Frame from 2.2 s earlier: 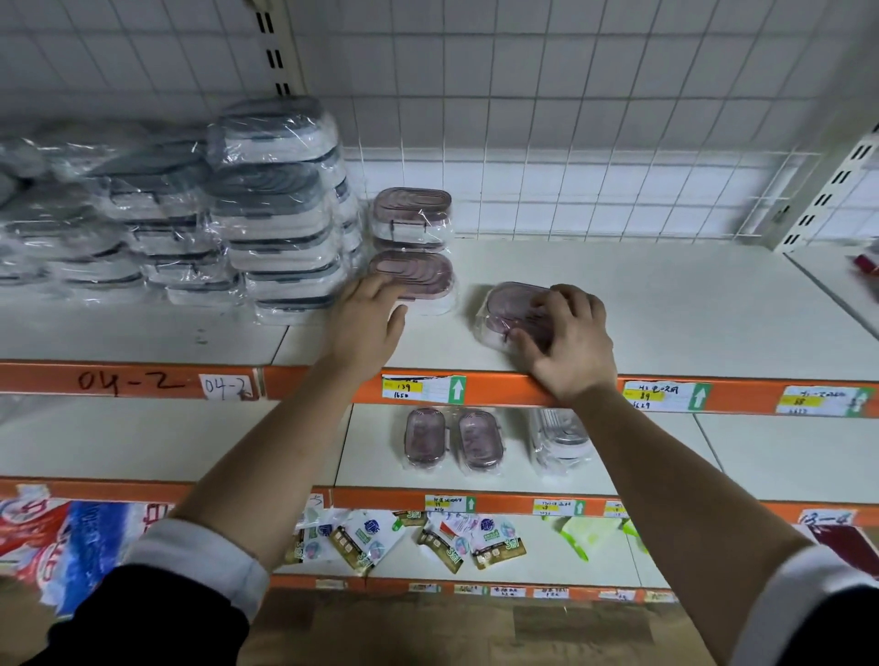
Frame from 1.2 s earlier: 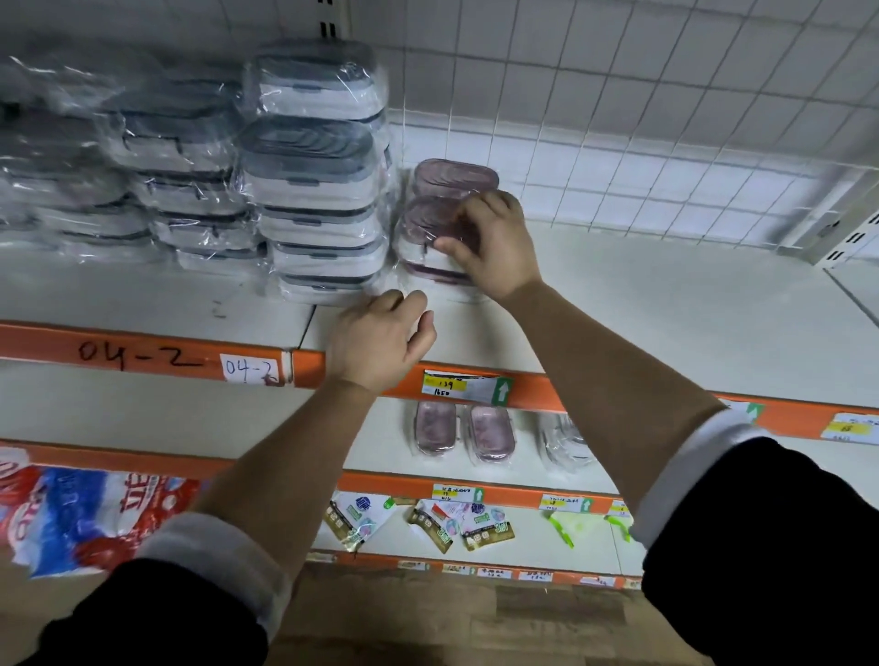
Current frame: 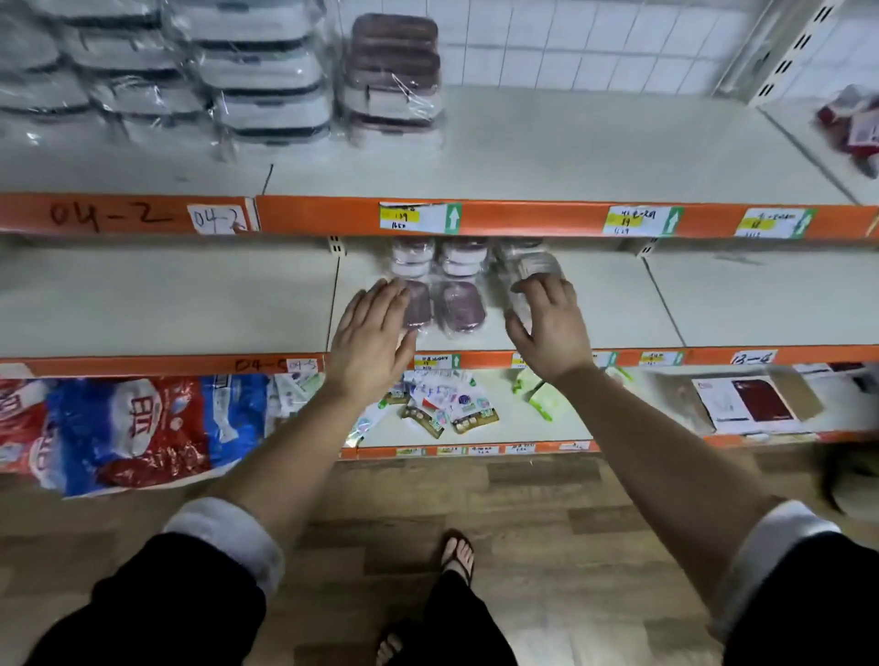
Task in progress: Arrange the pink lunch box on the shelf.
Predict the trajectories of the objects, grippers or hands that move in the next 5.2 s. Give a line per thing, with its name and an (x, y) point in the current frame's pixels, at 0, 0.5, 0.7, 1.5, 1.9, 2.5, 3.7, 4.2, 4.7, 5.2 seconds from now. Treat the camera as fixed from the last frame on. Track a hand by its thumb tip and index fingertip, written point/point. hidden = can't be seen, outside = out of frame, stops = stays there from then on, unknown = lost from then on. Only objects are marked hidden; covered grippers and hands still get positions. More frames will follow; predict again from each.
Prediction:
pink-lidded lunch box: (415, 303) (415, 303) (415, 303) (407, 320) (394, 326) (369, 177) (422, 76) outside outside outside
pink-lidded lunch box: (461, 306) (461, 306) (461, 306) (480, 314) (491, 313) (510, 180) (501, 142) (493, 144) stops
left hand: (412, 330)/(402, 296) (427, 345)/(419, 317) (425, 328)/(409, 303) (415, 349)/(394, 326) (402, 367)/(383, 337) (371, 227)/(343, 163) (441, 106)/(398, 63) (417, 21)/outside (400, 27)/outside (397, 144)/(390, 154)
right hand: (513, 315)/(520, 296) (474, 341)/(478, 316) (460, 332)/(467, 306) (474, 342)/(490, 327) (487, 353)/(506, 333) (519, 218)/(530, 190) (489, 159)/(519, 144) (493, 151)/(516, 141) (491, 152)/(515, 137) (487, 162)/(513, 132)

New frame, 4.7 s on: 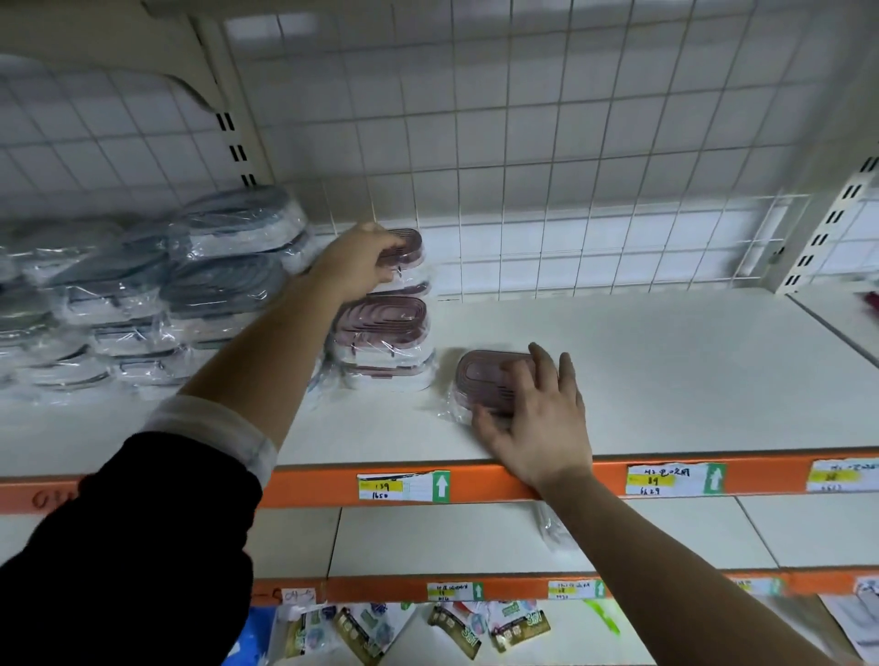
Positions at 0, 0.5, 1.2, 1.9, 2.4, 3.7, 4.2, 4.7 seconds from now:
pink-lidded lunch box: (396, 255) (375, 252) stops
pink-lidded lunch box: (490, 383) (489, 385) (354, 308) (367, 309) stops
pink-lidded lunch box: (421, 456) (421, 456) (421, 456) (421, 456) (421, 456) (425, 429) (413, 511) (376, 662)
pink-lidded lunch box: (467, 479) (467, 479) (467, 479) (467, 479) (467, 479) (476, 428) (483, 504) (502, 647)
left hand: (390, 278)/(400, 240) (375, 409)/(372, 411) (364, 415)/(360, 423) (366, 415)/(366, 399) (399, 606)/(401, 573) (443, 439)/(415, 416) (427, 537)/(405, 519) outside
right hand: (481, 404)/(510, 373) (479, 408)/(507, 369) (343, 325)/(378, 293) (467, 390)/(481, 359) (530, 583)/(539, 559) (470, 444)/(485, 428) (481, 524)/(497, 507) outside/(523, 643)

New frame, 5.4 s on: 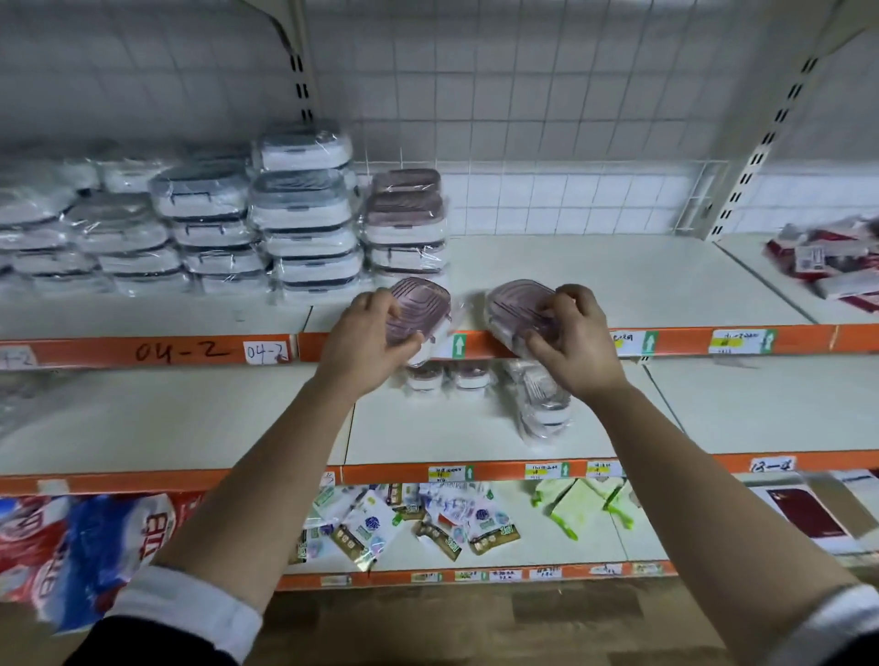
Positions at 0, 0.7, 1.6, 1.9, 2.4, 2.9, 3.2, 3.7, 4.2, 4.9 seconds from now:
pink-lidded lunch box: (416, 313) (431, 305) (421, 306) (421, 307) (431, 234) (417, 190) (412, 189) (403, 190) stops
pink-lidded lunch box: (522, 314) (528, 291) (410, 162) (401, 165) (407, 153) stops
left hand: (418, 337)/(395, 315) (448, 314)/(416, 301) (424, 311)/(412, 292) (422, 310)/(412, 293) (433, 242)/(416, 218) (416, 193)/(418, 170) (406, 190)/(415, 168) (403, 204)/(404, 174) (433, 322)/(431, 301) (438, 442)/(436, 425)
right hand: (530, 339)/(542, 316) (554, 312)/(542, 288) (415, 171)/(428, 153) (415, 167)/(415, 158) (483, 291)/(486, 285) (486, 297)/(493, 294) (486, 295)/(492, 291) (487, 294)/(491, 292) (513, 301)/(506, 299) (498, 410)/(494, 410)

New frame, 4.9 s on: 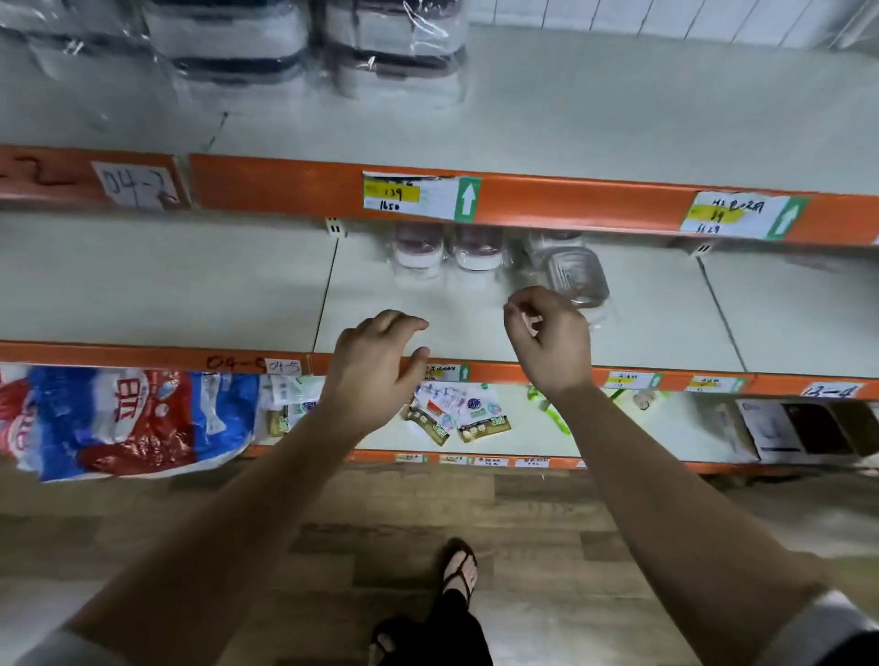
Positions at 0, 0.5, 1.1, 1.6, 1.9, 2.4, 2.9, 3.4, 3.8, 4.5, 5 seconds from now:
pink-lidded lunch box: (418, 243) (418, 243) (420, 230) (400, 282) (382, 319) (363, 218) (403, 88) outside outside outside outside
pink-lidded lunch box: (478, 246) (478, 246) (472, 233) (470, 285) (474, 327) (572, 253) (566, 118) (576, 87) (544, 74) (536, 81) (536, 101)
left hand: (423, 347)/(423, 323) (422, 319)/(415, 285) (437, 249)/(417, 232) (415, 309)/(396, 284) (405, 354)/(386, 326) (392, 314)/(371, 245) (419, 161)/(378, 124) (487, 24)/outside outside outside (413, 24)/(412, 32)
right hand: (513, 308)/(507, 308) (480, 298)/(482, 270) (464, 249)/(483, 230) (464, 310)/(481, 283) (465, 367)/(484, 332) (557, 327)/(584, 269) (595, 136)/(591, 115) (567, 109)/(599, 90) (536, 120)/(571, 74) (535, 107)/(569, 74) (532, 107)/(585, 77)

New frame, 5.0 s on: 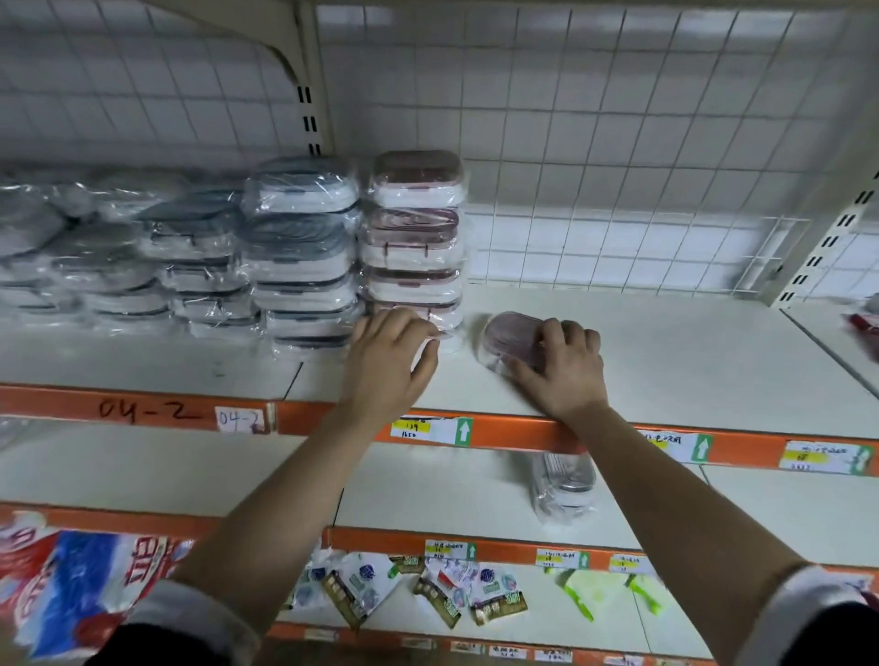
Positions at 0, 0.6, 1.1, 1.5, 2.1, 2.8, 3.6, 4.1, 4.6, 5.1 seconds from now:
pink-lidded lunch box: (515, 343) (445, 211) (395, 204) (409, 219) stops
pink-lidded lunch box: (423, 447) (423, 447) (423, 447) (423, 447) (423, 447) (423, 447) (425, 468) (401, 541) (393, 528) (398, 406)
pink-lidded lunch box: (470, 446) (470, 446) (470, 446) (470, 446) (470, 446) (470, 446) (470, 475) (487, 550) (540, 558) (532, 412)
left hand: (428, 339)/(427, 335) (406, 367)/(398, 376) (403, 368)/(398, 379) (410, 372)/(398, 366) (395, 544)/(394, 519) (435, 517)/(436, 480) (431, 486)/(417, 471) (413, 554)/(391, 550) (410, 537)/(384, 525) (401, 430)/(378, 410)
right hand: (509, 362)/(544, 340) (443, 226)/(478, 202) (396, 204)/(421, 187) (452, 248)/(471, 216) (499, 506)/(507, 489) (475, 513)/(479, 477) (467, 493)/(490, 474) (489, 565)/(515, 553) (536, 568)/(567, 532) (545, 416)/(555, 392)

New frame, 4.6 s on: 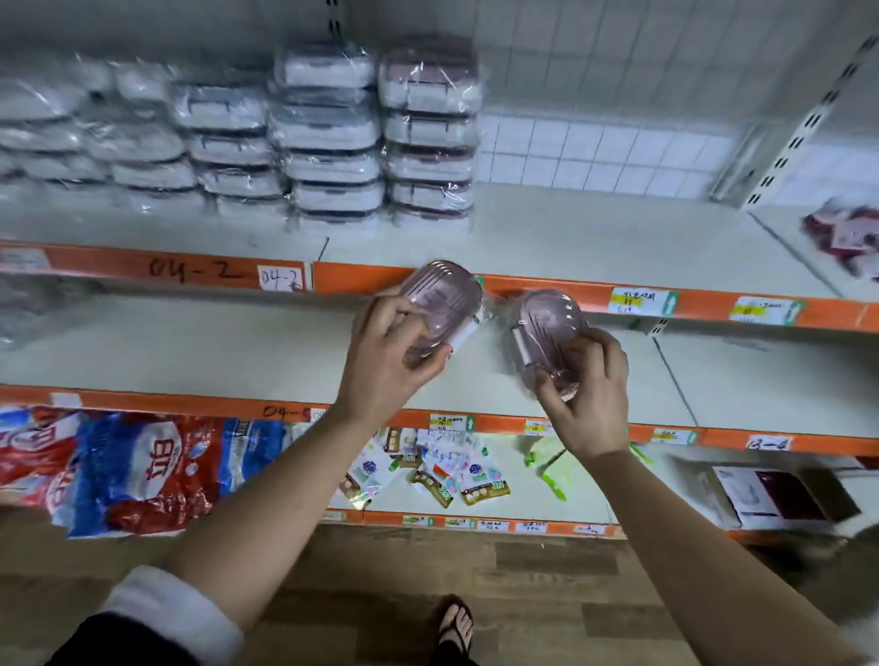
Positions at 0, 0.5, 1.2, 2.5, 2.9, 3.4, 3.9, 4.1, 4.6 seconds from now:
pink-lidded lunch box: (439, 308) (432, 240) (473, 30) (449, 10) outside stops
pink-lidded lunch box: (548, 335) (541, 249) (527, 202) (525, 206) (551, 115) (418, 31) (418, 30) (417, 29) (428, 32)
left hand: (441, 345)/(419, 338) (429, 274)/(408, 259) (481, 62)/(447, 36) (439, 3)/(436, 2) (404, 144)/(402, 145) (402, 217)/(397, 218) (394, 214)/(391, 224) (397, 218)/(393, 228) (429, 261)/(428, 247)
right hand: (539, 369)/(562, 351) (548, 263)/(556, 251) (518, 234)/(542, 213) (525, 227)/(537, 218) (556, 137)/(572, 134) (433, 33)/(437, 14) (437, 24)/(441, 20) (444, 36)/(451, 3) (523, 160)/(534, 132)

